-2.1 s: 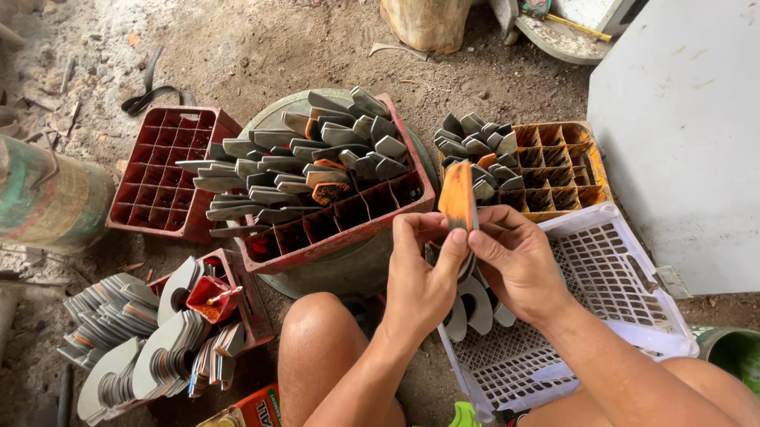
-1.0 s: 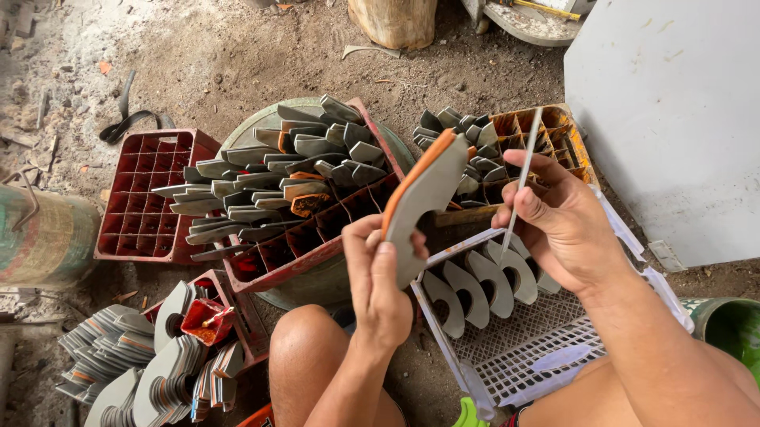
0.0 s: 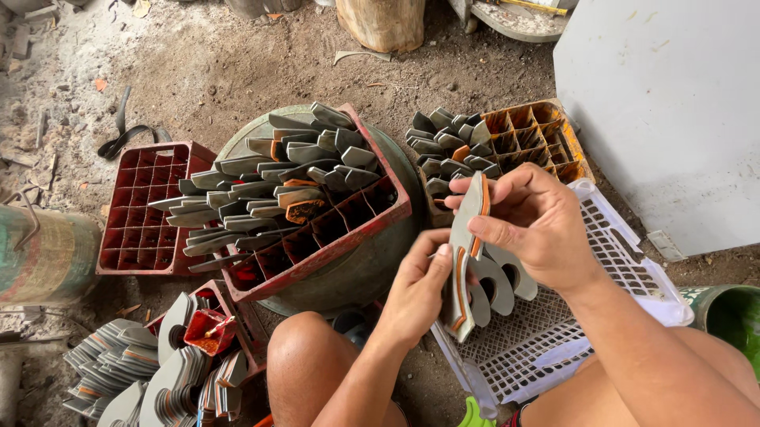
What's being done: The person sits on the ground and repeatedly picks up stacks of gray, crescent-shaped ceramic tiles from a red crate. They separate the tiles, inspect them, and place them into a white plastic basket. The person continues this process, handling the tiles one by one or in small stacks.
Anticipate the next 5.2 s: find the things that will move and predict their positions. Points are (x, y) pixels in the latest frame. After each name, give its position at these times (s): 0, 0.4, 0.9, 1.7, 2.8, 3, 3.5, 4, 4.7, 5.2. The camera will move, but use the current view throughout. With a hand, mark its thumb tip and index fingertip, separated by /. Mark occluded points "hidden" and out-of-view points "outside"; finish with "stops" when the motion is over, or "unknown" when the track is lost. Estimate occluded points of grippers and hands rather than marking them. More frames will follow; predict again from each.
stack of gray and orange crescent tiles: (467, 243) (464, 257) (479, 259) (471, 255) (478, 263) (478, 265) (471, 252) (484, 250) stops
left hand: (445, 243)/(461, 237) (470, 272)/(474, 254) (482, 277)/(493, 278) (480, 279)/(478, 270) (480, 285)/(485, 287) (485, 283)/(490, 293) (478, 281)/(484, 277) (485, 280)/(490, 284) stops
right hand: (477, 219)/(490, 198) (464, 255)/(459, 173) (476, 261)/(465, 181) (468, 252)/(462, 176) (469, 263)/(456, 190) (468, 258)/(456, 207) (473, 249)/(458, 172) (483, 221)/(467, 190) (476, 219)/(464, 195) (471, 220)/(461, 197)

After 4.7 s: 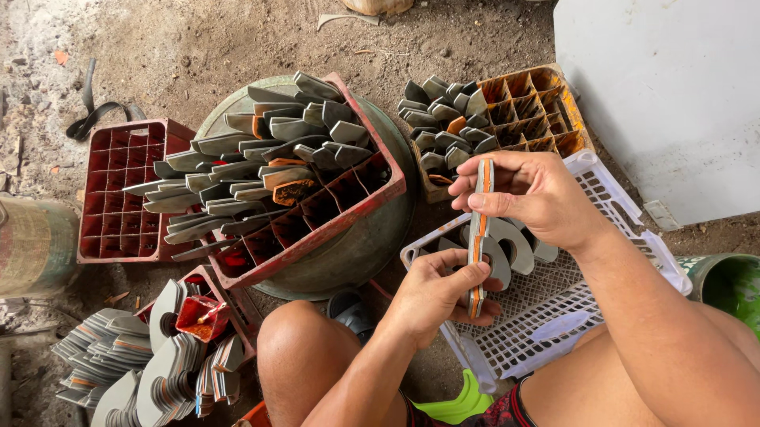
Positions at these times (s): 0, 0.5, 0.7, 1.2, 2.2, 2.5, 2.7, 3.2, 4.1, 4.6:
stack of gray and orange crescent tiles: (479, 235) (480, 233) (478, 232) (481, 240) (483, 237) (499, 222) (497, 221) (524, 230) (506, 230) (490, 225)
left hand: (484, 263)/(489, 268) (484, 260)/(490, 263) (470, 247)/(485, 266) (462, 240)/(480, 278) (439, 231)/(481, 269) (493, 255)/(478, 246) (503, 265)/(479, 236) (506, 275)/(480, 249) (508, 262)/(512, 256) (493, 251)/(482, 253)
right hand: (477, 199)/(463, 173) (472, 199)/(459, 175) (473, 199)/(459, 173) (512, 158)/(477, 189) (526, 121)/(514, 171) (527, 118)/(502, 173) (533, 122)/(500, 175) (599, 99)/(541, 174) (579, 115)/(507, 181) (540, 124)/(489, 187)

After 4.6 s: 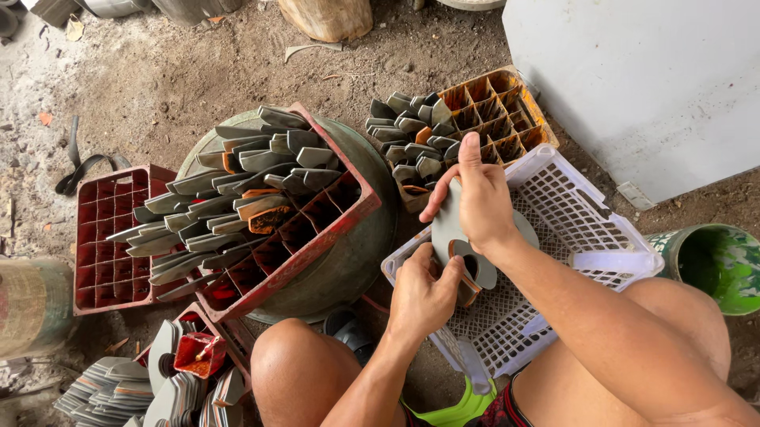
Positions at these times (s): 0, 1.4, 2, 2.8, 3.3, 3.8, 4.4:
stack of gray and orange crescent tiles: (452, 235) (444, 232) (453, 253) (463, 246) (415, 212) (428, 205) (425, 203)
left hand: (460, 259)/(452, 262) (405, 218)/(438, 244) (453, 239)/(460, 273) (444, 233)/(462, 274) (397, 218)/(423, 219) (430, 222)/(435, 224) (446, 246)/(417, 208)
right hand: (478, 139)/(445, 200) (491, 127)/(455, 184) (480, 134)/(463, 205) (468, 132)/(467, 204) (434, 168)/(422, 179) (458, 154)/(435, 177) (444, 166)/(419, 164)

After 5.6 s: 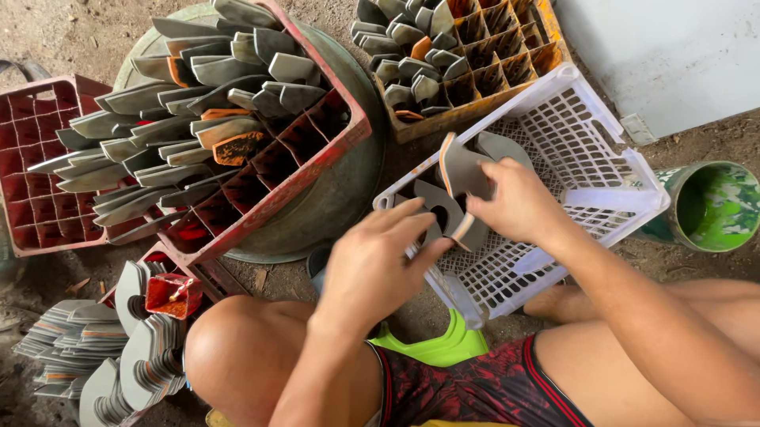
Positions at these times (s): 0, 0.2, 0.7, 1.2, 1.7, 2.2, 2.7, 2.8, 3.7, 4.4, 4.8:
stack of gray and orange crescent tiles: (464, 184) (446, 211) (430, 228) (430, 227) (430, 228) (418, 229) (418, 229) (418, 229) hidden hidden hidden
left hand: (442, 244)/(425, 218) (369, 235)/(351, 215) (359, 265)/(344, 241) (365, 276)/(353, 249) (371, 286)/(357, 258) (361, 302)/(339, 278) (284, 251)/(268, 255) (258, 259)/(246, 258) (157, 211)/(146, 235) (144, 212)/(135, 216) (129, 209)/(129, 221)
right hand: (470, 205)/(477, 174) (458, 226)/(470, 205) (429, 232)/(440, 214) (431, 229)/(438, 210) (430, 229)/(438, 209) (471, 183)/(477, 189) (303, 112)/(294, 91) (247, 169)/(241, 150) (150, 210)/(130, 203) (145, 200)/(125, 190) (158, 208)/(149, 200)

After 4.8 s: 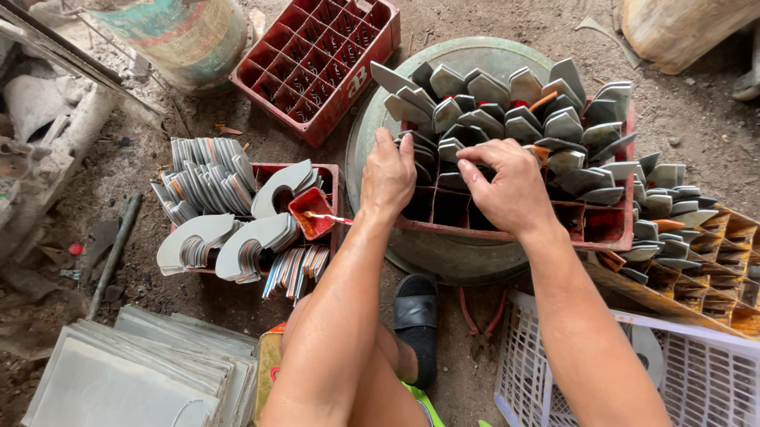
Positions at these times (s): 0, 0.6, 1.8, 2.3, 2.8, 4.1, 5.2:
stack of gray crescent tiles: (411, 164) (399, 167) (386, 178) (507, 271) (740, 331) outside outside
single gray crescent tile: hidden hidden (394, 165) (562, 212) outside outside outside
left hand: (409, 134)/(390, 138) (377, 129)/(375, 143) (332, 134)/(352, 143) (548, 129)/(532, 158) outside outside/(751, 412) (749, 405)/(738, 410)
right hand: (465, 167)/(462, 155) (509, 196)/(508, 184) (467, 228)/(485, 189) (584, 286)/(596, 250) (709, 412)/outside outside outside

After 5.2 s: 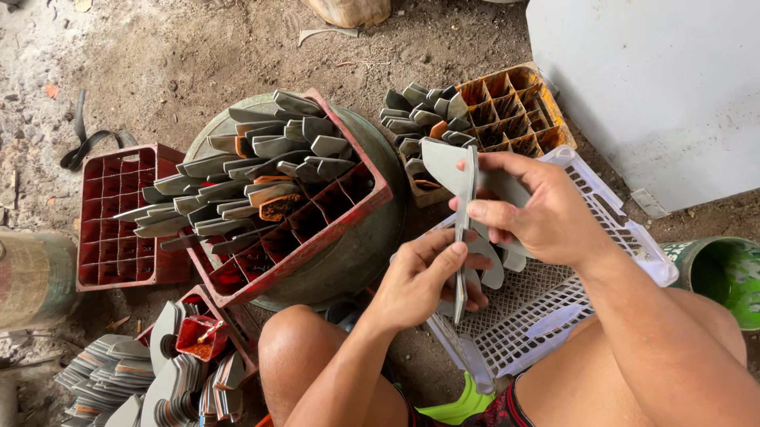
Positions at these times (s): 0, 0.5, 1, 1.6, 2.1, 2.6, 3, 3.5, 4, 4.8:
stack of gray crescent tiles: (464, 231) (462, 237) (457, 238) (452, 240) (452, 231) (452, 234) (433, 223) (427, 222) (417, 217) (427, 224)
single gray crescent tile: (487, 184) (488, 190) (482, 199) (479, 205) (491, 154) (475, 162) (499, 154) (474, 194) (448, 203) (435, 221)
left hand: (458, 245)/(478, 246) (458, 247)/(479, 255) (456, 244)/(462, 225) (451, 245)/(457, 231) (456, 252)/(472, 249) (458, 251)/(469, 239) (445, 244)/(463, 225) (430, 224)/(455, 214) (424, 223)/(435, 211) (428, 225)/(441, 212)
right hand: (471, 205)/(459, 168) (473, 213)/(457, 180) (471, 233)/(444, 186) (465, 229)/(442, 189) (463, 237)/(469, 136) (450, 231)/(449, 149) (519, 151)/(507, 144) (482, 200)/(465, 163) (449, 208)/(444, 188) (434, 223)/(428, 201)

